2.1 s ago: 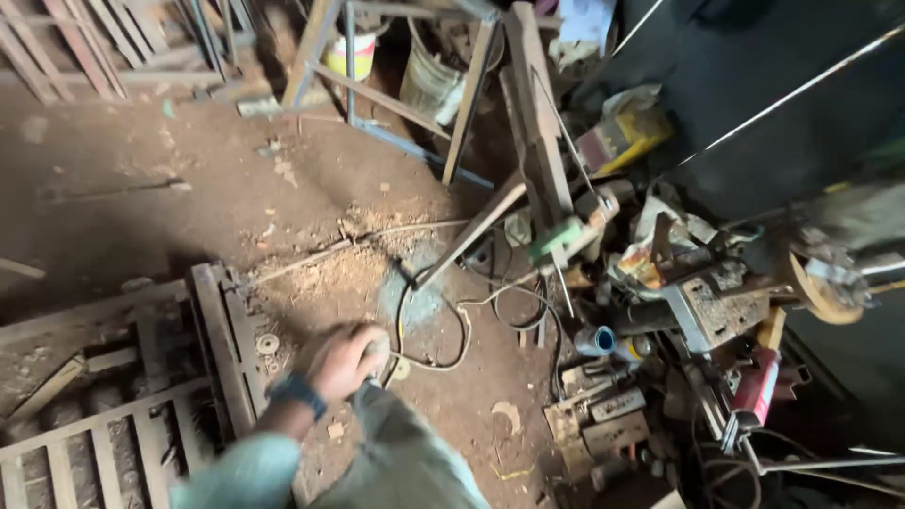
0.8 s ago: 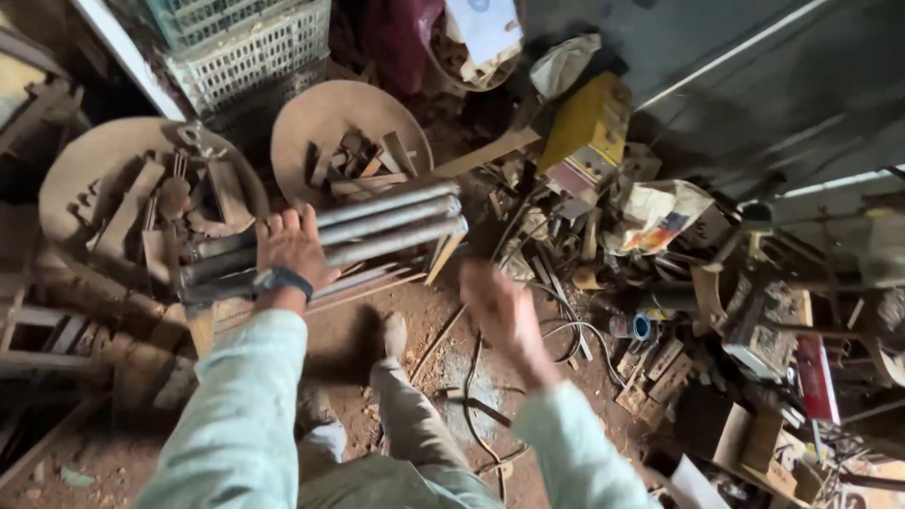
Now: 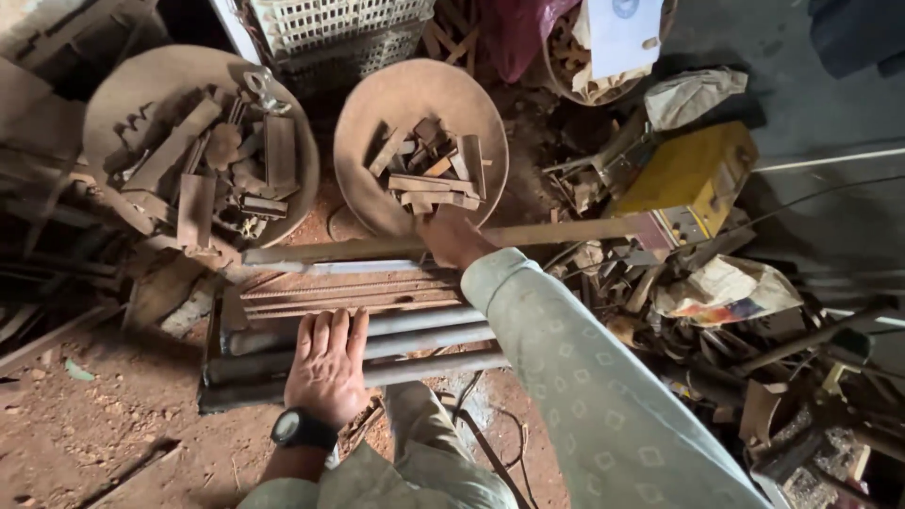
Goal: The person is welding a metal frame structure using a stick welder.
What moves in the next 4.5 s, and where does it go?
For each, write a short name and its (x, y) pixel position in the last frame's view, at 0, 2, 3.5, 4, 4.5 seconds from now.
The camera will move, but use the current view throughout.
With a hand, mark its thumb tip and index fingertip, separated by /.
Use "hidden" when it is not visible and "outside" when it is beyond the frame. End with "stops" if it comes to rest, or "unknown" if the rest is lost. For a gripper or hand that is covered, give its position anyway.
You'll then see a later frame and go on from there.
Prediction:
welded frame of pipe, angle iron and rebar: (452, 240) hidden hidden outside outside
left hand: (373, 378)/(361, 302) (365, 290)/(351, 193) unknown

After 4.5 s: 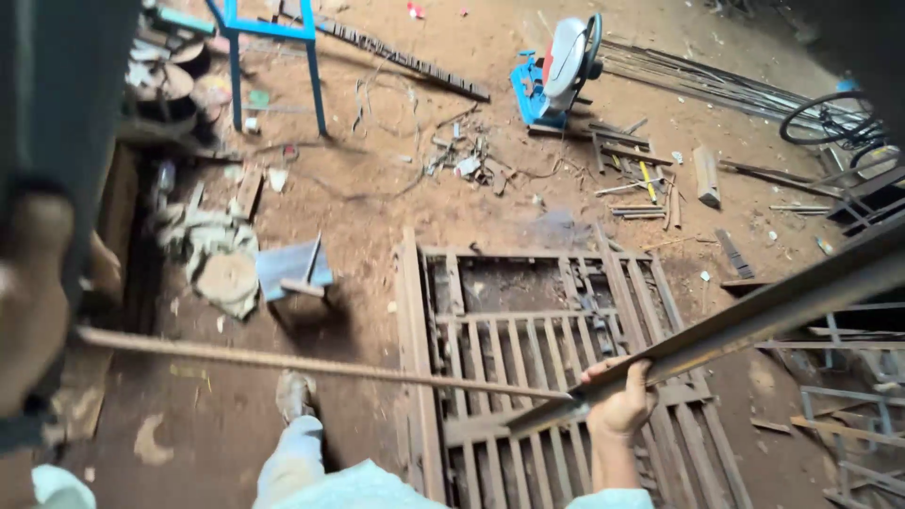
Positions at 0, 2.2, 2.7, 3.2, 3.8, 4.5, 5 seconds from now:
welded frame of pipe, angle iron and rebar: (382, 373) outside outside outside outside outside outside
left hand: (69, 219)/(100, 252) outside outside outside outside unknown

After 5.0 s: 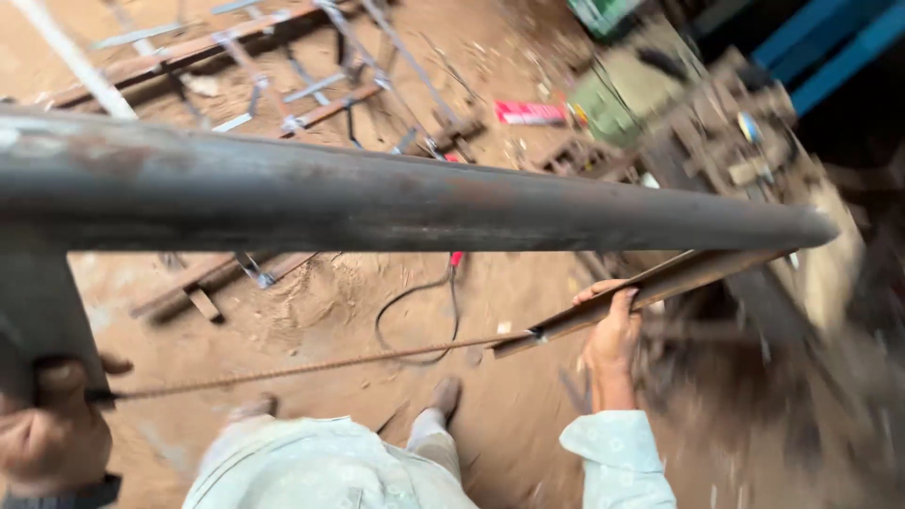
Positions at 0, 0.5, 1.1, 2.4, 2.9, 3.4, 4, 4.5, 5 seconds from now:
welded frame of pipe, angle iron and rebar: (410, 212) (392, 200) (375, 233) hidden hidden hidden (412, 303) (431, 269) (430, 265)
red-handled welding electrode holder: (455, 260) (455, 260) (455, 260) (488, 225) (545, 128) (550, 209) (512, 232) (550, 229) (544, 228)
left hand: (40, 359)/(68, 365) (282, 334)/(272, 347) (303, 287)/(290, 287) unknown
right hand: (625, 282)/(597, 283) (545, 170)/(538, 175) (472, 174)/(469, 170) (490, 238)/(491, 235) (557, 157)/(562, 148) (556, 233)/(557, 231) (518, 257)/(520, 252) (547, 260)/(553, 255) (540, 259)/(544, 253)

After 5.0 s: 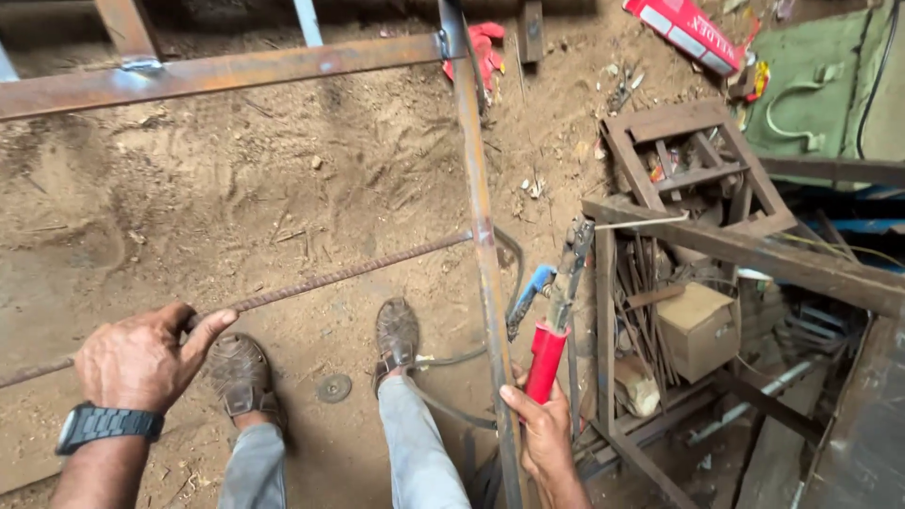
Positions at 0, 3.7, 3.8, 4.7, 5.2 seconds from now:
welded frame of pipe, angle iron and rebar: (276, 300) (239, 305) (221, 313) (264, 288) (272, 285)
red-handled welding electrode holder: (552, 329) (568, 318) (565, 326) (598, 285) (544, 257)
left hand: (232, 322)/(185, 334) (216, 315)/(170, 333) (220, 315)/(177, 325) (207, 317)/(157, 336) (209, 312)/(156, 334)
right hand: (505, 390)/(521, 376) (530, 377)/(529, 367) (525, 380)/(526, 363) (541, 320)/(558, 302) (496, 291)/(513, 273)

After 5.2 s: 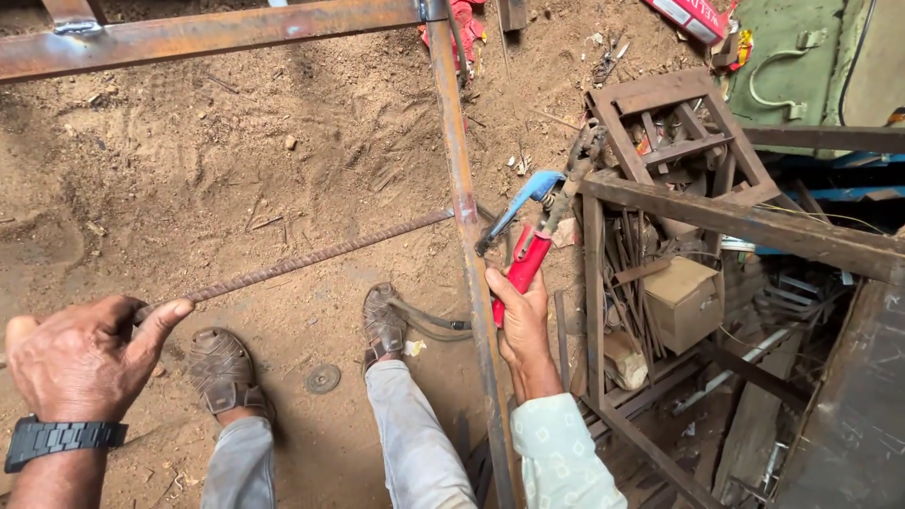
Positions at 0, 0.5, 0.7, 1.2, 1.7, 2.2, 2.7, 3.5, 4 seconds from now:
welded frame of pipe, angle iron and rebar: (254, 279) (258, 283) (256, 279) (257, 278) (252, 280) (248, 281) (245, 283) (239, 284) (236, 285)
red-handled welding electrode holder: (539, 238) (541, 242) (541, 235) (540, 234) (577, 252) (552, 237) (548, 242) stops
right hand: (491, 274)/(508, 255) (492, 278)/(512, 249) (491, 275)/(508, 251) (491, 275)/(510, 251) (525, 281)/(545, 259) (518, 276)/(548, 238) (517, 282)/(536, 255) (513, 285)/(542, 249) (512, 284)/(527, 264)

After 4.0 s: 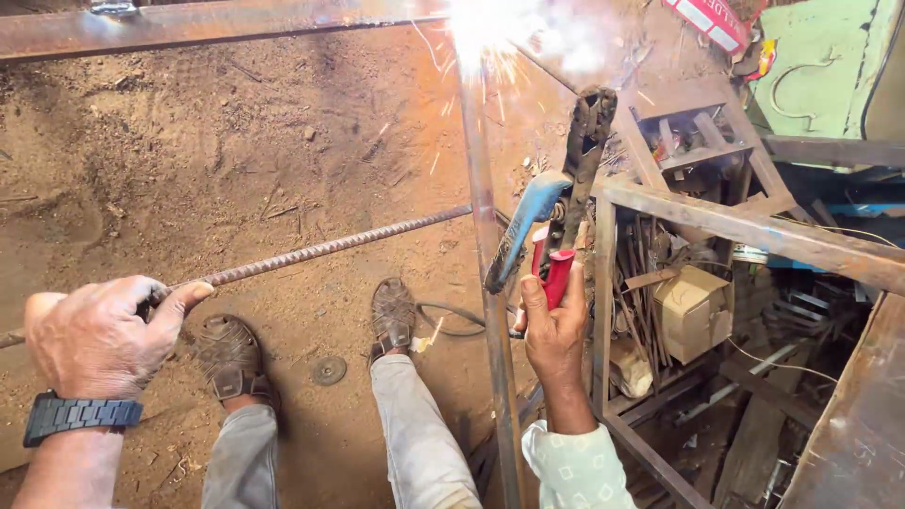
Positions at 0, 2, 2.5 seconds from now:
welded frame of pipe, angle iron and rebar: (254, 269) (176, 268) (182, 259)
red-handled welding electrode holder: (560, 240) hidden (202, 160)
left hand: (205, 293)/(152, 321) (232, 262)/(199, 272) (229, 257)/(213, 268)

